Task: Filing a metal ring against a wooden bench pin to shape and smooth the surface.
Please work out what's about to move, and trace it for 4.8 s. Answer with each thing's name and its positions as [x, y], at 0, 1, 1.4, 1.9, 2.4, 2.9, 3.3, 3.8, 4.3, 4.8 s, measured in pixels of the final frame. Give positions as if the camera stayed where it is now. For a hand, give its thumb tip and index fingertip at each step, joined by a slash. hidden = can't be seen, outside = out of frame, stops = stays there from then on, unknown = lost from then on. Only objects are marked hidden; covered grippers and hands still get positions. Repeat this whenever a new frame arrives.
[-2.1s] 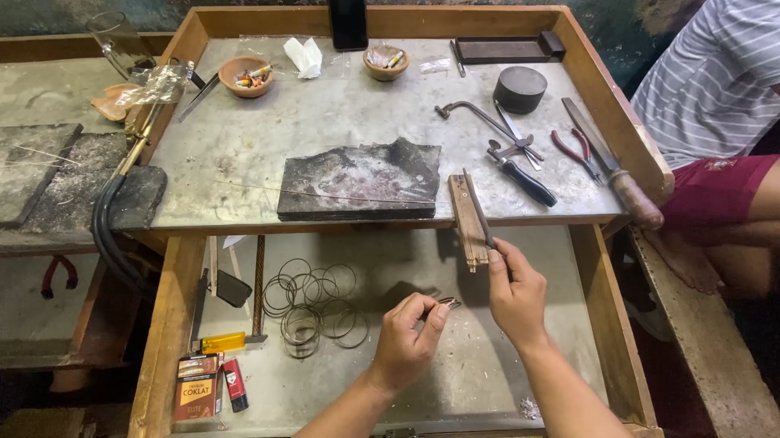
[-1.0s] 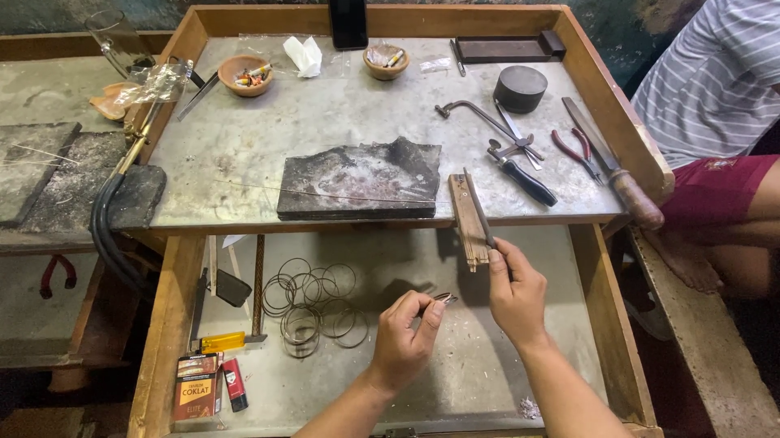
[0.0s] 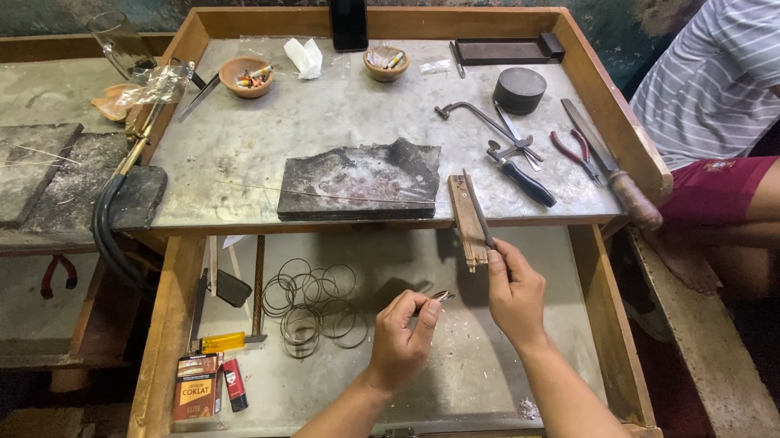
slim metal hand file: [479, 212] [479, 213] [511, 207] [521, 213] [529, 219] [534, 214] [532, 206] [493, 206] [515, 265] [507, 297]
small bunch of wire rings: [434, 299] [433, 299] [460, 295] [466, 243] [417, 182] [412, 177] stops
single thin metal ring: hidden hidden hidden hidden hidden hidden [486, 248] [477, 241] stops
left hand: [435, 304]/[433, 320] [433, 304]/[433, 318] [449, 310]/[462, 315] [470, 263]/[471, 262] [413, 182]/[416, 182] [426, 214]/[436, 211] [482, 268]/[484, 263] [480, 259]/[471, 213] [479, 263]/[463, 215] [478, 264]/[463, 218]
right hand: [494, 257]/[490, 241] [494, 256]/[489, 240] [508, 249]/[505, 252] [522, 256]/[509, 253] [524, 262]/[513, 263] [526, 262]/[511, 259] [514, 259]/[508, 265] [496, 244]/[490, 251] [526, 312]/[530, 274] [523, 349]/[524, 318]

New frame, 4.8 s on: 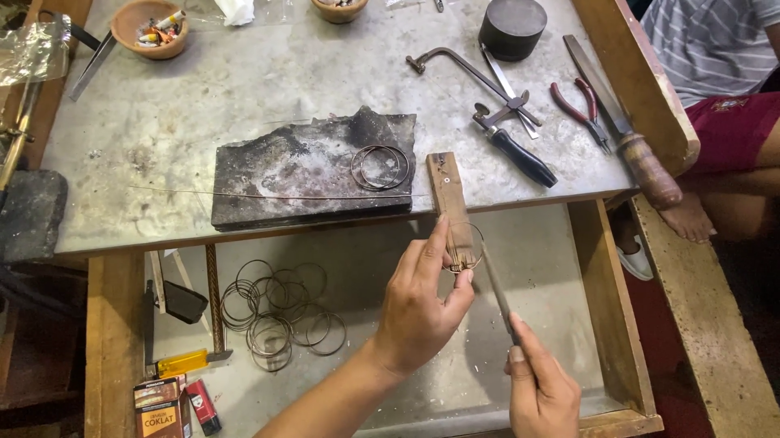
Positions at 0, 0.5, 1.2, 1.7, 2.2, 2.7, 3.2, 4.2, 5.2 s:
slim metal hand file: [498, 296] [497, 307] [491, 301] [486, 277] [495, 298] [487, 272] [490, 287] [490, 280] [508, 304]
single thin metal ring: [459, 247] [459, 245] [460, 248] [459, 248] [460, 248] [460, 248] [460, 249] [458, 248] [472, 288]
right hand: [517, 356]/[519, 320] [514, 360]/[514, 328] [513, 357]/[505, 328] [511, 337]/[503, 306] [521, 356]/[514, 328] [513, 331]/[504, 301] [518, 347]/[510, 318] [514, 334]/[506, 303] [511, 352]/[521, 310]

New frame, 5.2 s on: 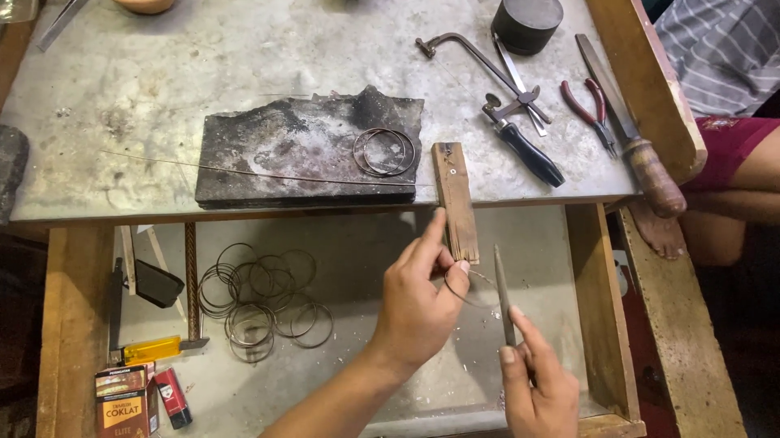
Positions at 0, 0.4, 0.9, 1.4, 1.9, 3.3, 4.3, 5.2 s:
slim metal hand file: [505, 304] [524, 318] [490, 300] [496, 291] [488, 290] [483, 261] [488, 281] [519, 302]
single thin metal ring: [473, 286] [478, 267] [461, 241] [464, 244] [466, 242] [465, 240] [465, 239] hidden
left hand: [460, 263]/[441, 208] [463, 263]/[424, 205] [464, 257]/[445, 208] [470, 270]/[450, 215] [471, 272]/[454, 213] [468, 268]/[461, 213] [468, 267]/[463, 212] [466, 266]/[491, 236]
right hand: [505, 354]/[518, 311] [518, 362]/[538, 326] [497, 346]/[503, 310] [510, 345]/[515, 314] [508, 346]/[503, 316] [503, 318]/[499, 287] [506, 336]/[504, 304] [532, 355]/[532, 314]

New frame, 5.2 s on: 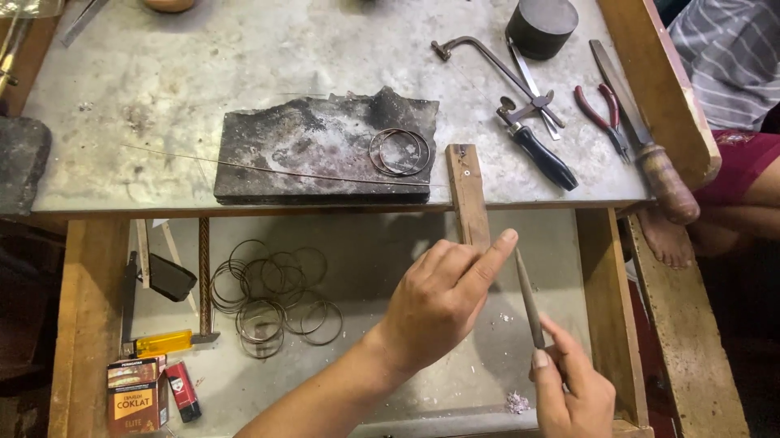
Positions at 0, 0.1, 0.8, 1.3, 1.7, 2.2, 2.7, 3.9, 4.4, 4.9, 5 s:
slim metal hand file: [530, 304] [529, 311] [506, 281] [495, 273] [493, 270] [515, 287] [610, 282] [614, 293] [625, 295] [542, 224] [535, 215]
single thin metal ring: hidden hidden [488, 258] [486, 252] [487, 244] [484, 243] [508, 314] [521, 339] [503, 330] [486, 254] [476, 247]
left hand: [480, 266]/[508, 236] [481, 268]/[513, 245] [478, 265]/[506, 236] [479, 265]/[501, 229] [480, 266]/[493, 225] [486, 271]/[484, 218] [520, 362]/[489, 267] [512, 377]/[492, 319] [499, 371]/[488, 283] [486, 283]/[474, 223] [481, 273]/[471, 221]
right hand: [542, 357]/[542, 316] [539, 358]/[539, 326] [530, 319]/[523, 295] [519, 308]/[511, 284] [514, 303]/[508, 280] [534, 325]/[533, 301] [546, 344]/[532, 332] [539, 352]/[514, 346] [544, 359]/[524, 358] [504, 274]/[494, 270] [520, 261]/[497, 249]

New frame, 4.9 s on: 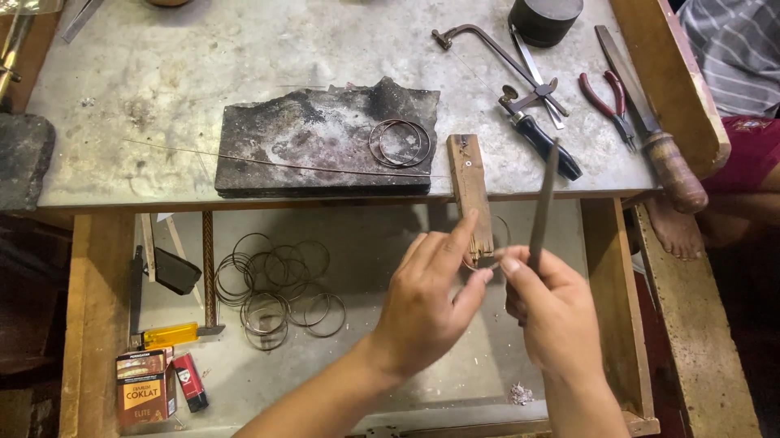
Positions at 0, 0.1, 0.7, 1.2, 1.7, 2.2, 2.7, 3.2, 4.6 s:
slim metal hand file: [544, 213] [536, 204] [501, 287] [502, 288] [499, 272] [498, 258] [499, 267] [499, 274] [506, 269]
right hand: [505, 263]/[495, 259] [522, 250]/[498, 239] [516, 341]/[513, 303] [522, 341]/[516, 307] [519, 330]/[513, 295] [522, 315]/[511, 279] [518, 322]/[512, 287] [520, 327]/[512, 291] [517, 321]/[518, 284]

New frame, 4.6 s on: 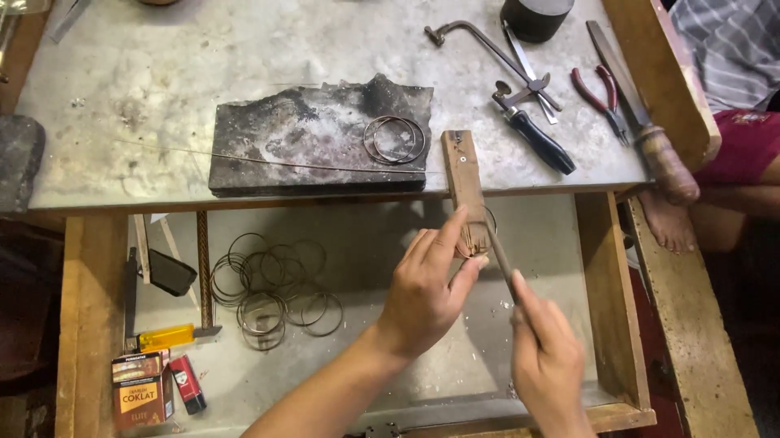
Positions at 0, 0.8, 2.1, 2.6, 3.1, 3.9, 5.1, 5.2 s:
slim metal hand file: [503, 264] [556, 264] [542, 212] [499, 273] [503, 294] [503, 285] [498, 254] [500, 269]
single thin metal ring: [474, 231] [488, 290] [472, 232] [472, 229] stops
left hand: [482, 259]/[464, 209] [493, 312]/[481, 251] [485, 264]/[468, 199] [482, 257]/[462, 199] [484, 257]/[467, 210] [481, 257]/[473, 208] stops
right hand: [516, 316]/[516, 278] [520, 314]/[513, 315] [515, 259]/[505, 245] [508, 321]/[506, 283] [516, 340]/[517, 310] [521, 337]/[518, 304] [513, 306]/[507, 272] [517, 323]/[513, 291]

